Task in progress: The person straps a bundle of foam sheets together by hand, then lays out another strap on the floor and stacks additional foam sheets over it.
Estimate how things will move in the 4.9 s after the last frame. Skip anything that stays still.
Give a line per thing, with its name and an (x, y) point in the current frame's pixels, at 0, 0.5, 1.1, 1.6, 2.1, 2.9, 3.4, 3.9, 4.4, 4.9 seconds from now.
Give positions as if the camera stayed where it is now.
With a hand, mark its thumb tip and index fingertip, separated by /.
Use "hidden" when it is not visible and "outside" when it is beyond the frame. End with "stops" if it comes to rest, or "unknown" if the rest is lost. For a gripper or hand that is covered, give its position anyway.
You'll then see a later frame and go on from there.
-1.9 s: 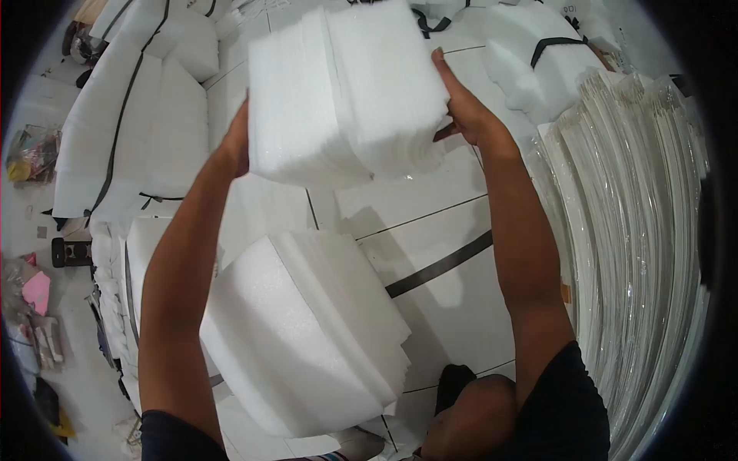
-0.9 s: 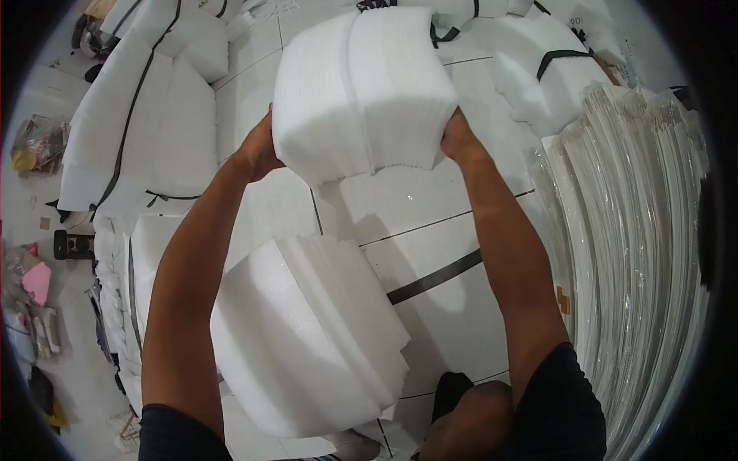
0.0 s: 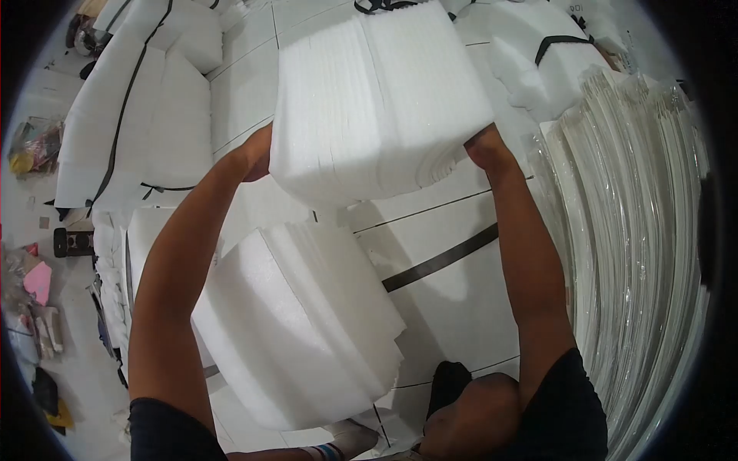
stack of white foam sheets: (375, 106) (312, 69) (40, 372) hidden outside (198, 362) stops
dark gray strap: (441, 260) (441, 260) (441, 260) (441, 260) (441, 260) (441, 260) hidden hidden hidden (592, 198)
left hand: (299, 116)/(305, 128) (188, 73)/(214, 70) unknown
right hand: (457, 112)/(451, 99) (488, 29)/(445, 18) unknown

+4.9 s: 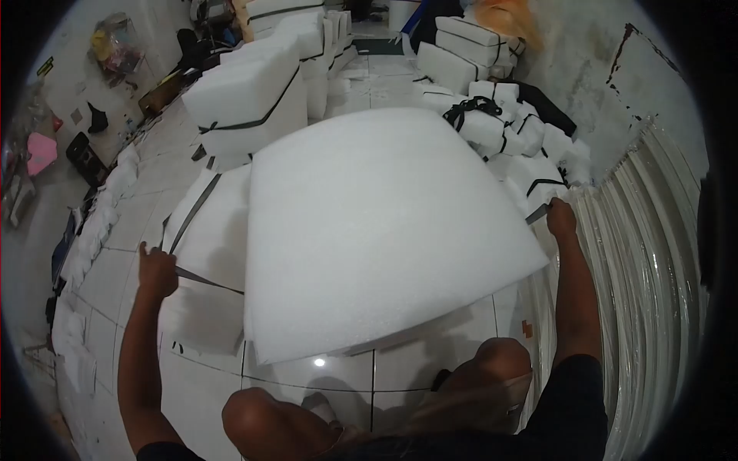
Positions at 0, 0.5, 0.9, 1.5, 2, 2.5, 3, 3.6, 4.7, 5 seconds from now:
stack of white foam sheets: (381, 230) (381, 230) (381, 230) (381, 230) (397, 178) (385, 161) (364, 160) (355, 152) (357, 161) (357, 162)
stack of white foam sheets: (396, 331) (396, 331) (396, 331) (396, 331) (383, 259) (388, 256) (353, 260) (350, 250) (374, 266) (390, 269)
dark gray strap: (537, 213) (541, 185) (529, 177) (497, 213) (423, 212) (417, 206) (363, 224) (376, 189) (321, 230) (324, 255)
long tangled gray strap: hidden hidden hidden hidden (258, 157) (270, 171) (254, 132) (274, 195) (246, 187) (244, 190)
left hand: (168, 270)/(168, 269) (122, 278)/(115, 272) (141, 242)/(129, 247) (343, 147)/(321, 120) (381, 113)/(365, 111) (409, 141)/(392, 126) (359, 106)/(352, 98) (321, 120)/(308, 118) (339, 122)/(330, 122) (330, 166)/(320, 167)
right hand: (544, 207)/(549, 208) (560, 166)/(555, 165) (516, 163)/(511, 158) (467, 157)/(465, 152) (398, 131)/(397, 127) (398, 103)/(397, 108) (359, 83)/(360, 80) (319, 99)/(322, 92) (359, 117)/(368, 117) (370, 127)/(385, 127)

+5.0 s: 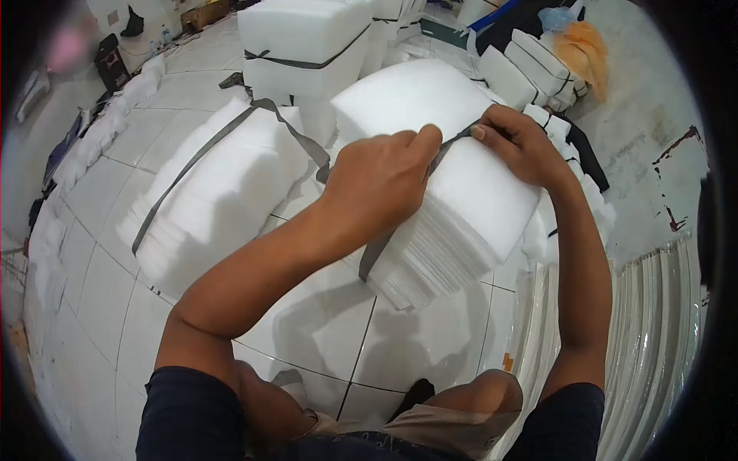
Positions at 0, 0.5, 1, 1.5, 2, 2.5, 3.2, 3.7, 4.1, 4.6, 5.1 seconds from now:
stack of white foam sheets: (438, 156) (446, 159) (494, 158) (524, 175) (512, 178) (507, 179) (511, 182) (496, 183) (451, 202) (455, 188) (464, 189)
stack of white foam sheets: (409, 267) (410, 270) (426, 284) (463, 293) (457, 295) (457, 293) (458, 300) (436, 300) (391, 299) (396, 282) (403, 302)
dark gray strap: (375, 251) (403, 215) (417, 222) (438, 209) (415, 234) (419, 236) (426, 227) (400, 254) (378, 248) (385, 237) (386, 241)
long tangled gray strap: (306, 144) (290, 136) (287, 112) (322, 132) (336, 136) (322, 127) (322, 134) (324, 139) (370, 157) (332, 170) (327, 143)
left hand: (428, 156)/(415, 152) (409, 176)/(417, 165) (469, 143)/(449, 153) (494, 149)/(488, 158) (477, 137)/(468, 142) (474, 153)/(458, 149) (484, 144)/(478, 149) (482, 146)/(471, 146) (476, 142)/(465, 140) (442, 164)/(429, 165) (463, 151)/(443, 149)
right hand: (477, 128)/(487, 134) (494, 143)/(500, 144) (467, 207)/(479, 201) (493, 127)/(494, 123) (489, 150)/(475, 132) (488, 155)/(485, 143) (495, 161)/(494, 150) (493, 159)/(507, 152) (490, 152)/(496, 147) (502, 160)/(516, 173) (488, 158)/(485, 129)

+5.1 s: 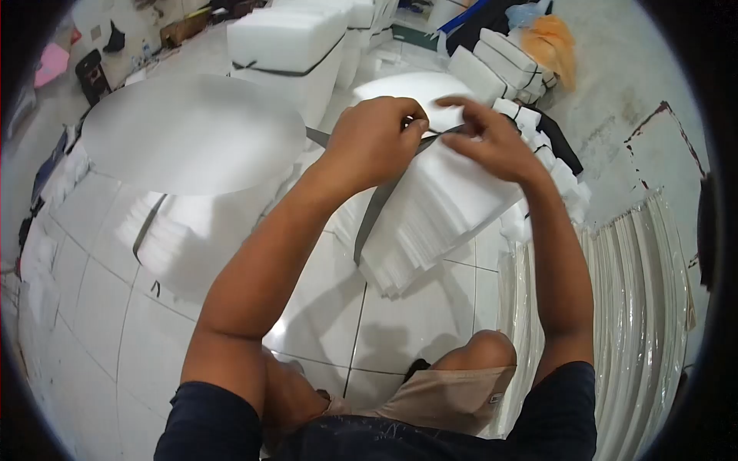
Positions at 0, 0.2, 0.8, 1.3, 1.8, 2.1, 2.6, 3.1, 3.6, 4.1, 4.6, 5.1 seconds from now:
stack of white foam sheets: (432, 156) (434, 153) (477, 166) (488, 222) (491, 279) (428, 253) (478, 257) (513, 236) (513, 221) (468, 193) (489, 204) hidden
stack of white foam sheets: (394, 254) (389, 252) (396, 231) (423, 171) (461, 183) (487, 250) (508, 250) (472, 196) (420, 292) (349, 265) (321, 263) (399, 21)
dark gray strap: (375, 207) (375, 190) (447, 181) (515, 176) (605, 177) (556, 205) (622, 155) (600, 149) (466, 249) (371, 170) (523, 55) hidden
long tangled gray strap: (317, 137) (325, 124) (299, 137) (237, 93) stops
left hand: (429, 129)/(414, 130) (416, 102)/(395, 109) (308, 168)/(302, 170) (345, 242)/(345, 256) (381, 276)/(389, 298) (334, 214)/(351, 256) (366, 219)/(369, 254) (357, 364)/(324, 361) unknown
right hand: (450, 134)/(447, 113) (422, 137)/(426, 150) (523, 120)/(516, 126) (505, 292)/(521, 295) (502, 339)/(510, 344) (437, 292)/(451, 288) (575, 253)/(568, 231) (548, 252)/(544, 248) (532, 224)/(533, 220) (551, 124)/(550, 139) (483, 45)/(520, 59) unknown

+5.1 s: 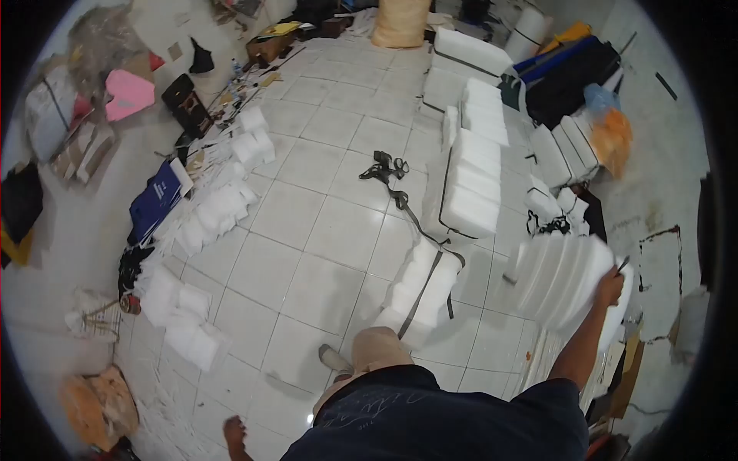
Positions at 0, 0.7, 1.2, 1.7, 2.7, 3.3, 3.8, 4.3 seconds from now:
stack of white foam sheets: (588, 286) (521, 172) (501, 179) stops
stack of white foam sheets: (536, 274) (514, 123) (502, 136) stops
dark gray strap: (620, 267) (534, 134) (518, 146) (519, 152) (519, 152) (519, 152) hidden hidden
left hand: (237, 416)/(240, 419) (268, 268)/(264, 273) (250, 200)/(244, 204) (348, 99)/(343, 102) (386, 128)/(388, 131) (371, 95)/(375, 99) (338, 67)/(342, 70) (343, 125)/(345, 129)
right hand: (614, 266)/(615, 274) (532, 191)/(531, 199) (500, 195)/(504, 202) (405, 243)/(401, 254) (246, 145)/(244, 144) (306, 97)/(303, 104) (315, 67)/(315, 69) (319, 105)/(320, 107)

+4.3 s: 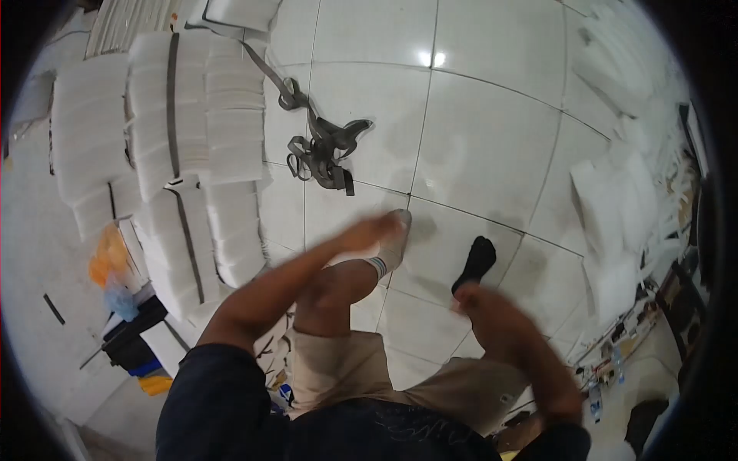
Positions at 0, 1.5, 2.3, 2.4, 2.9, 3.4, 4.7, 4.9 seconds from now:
long tangled gray strap: (323, 148) (516, 265) (409, 177) (415, 196) (498, 209) (539, 249) (567, 271) (567, 271)
left hand: (383, 227)/(382, 218) (514, 279)/(534, 276) (261, 132)/(247, 127) (287, 144)/(271, 124) (481, 192)/(480, 182) (471, 119)/(463, 115) (563, 286)/(564, 261) (591, 282)/(584, 260)
right hand: (461, 307)/(461, 300) (421, 145)/(429, 124) (537, 238)/(543, 242) (532, 231)/(539, 235) (508, 227)/(514, 227) (564, 335)/(562, 341) (601, 346)/(596, 329) (609, 337)/(605, 315)

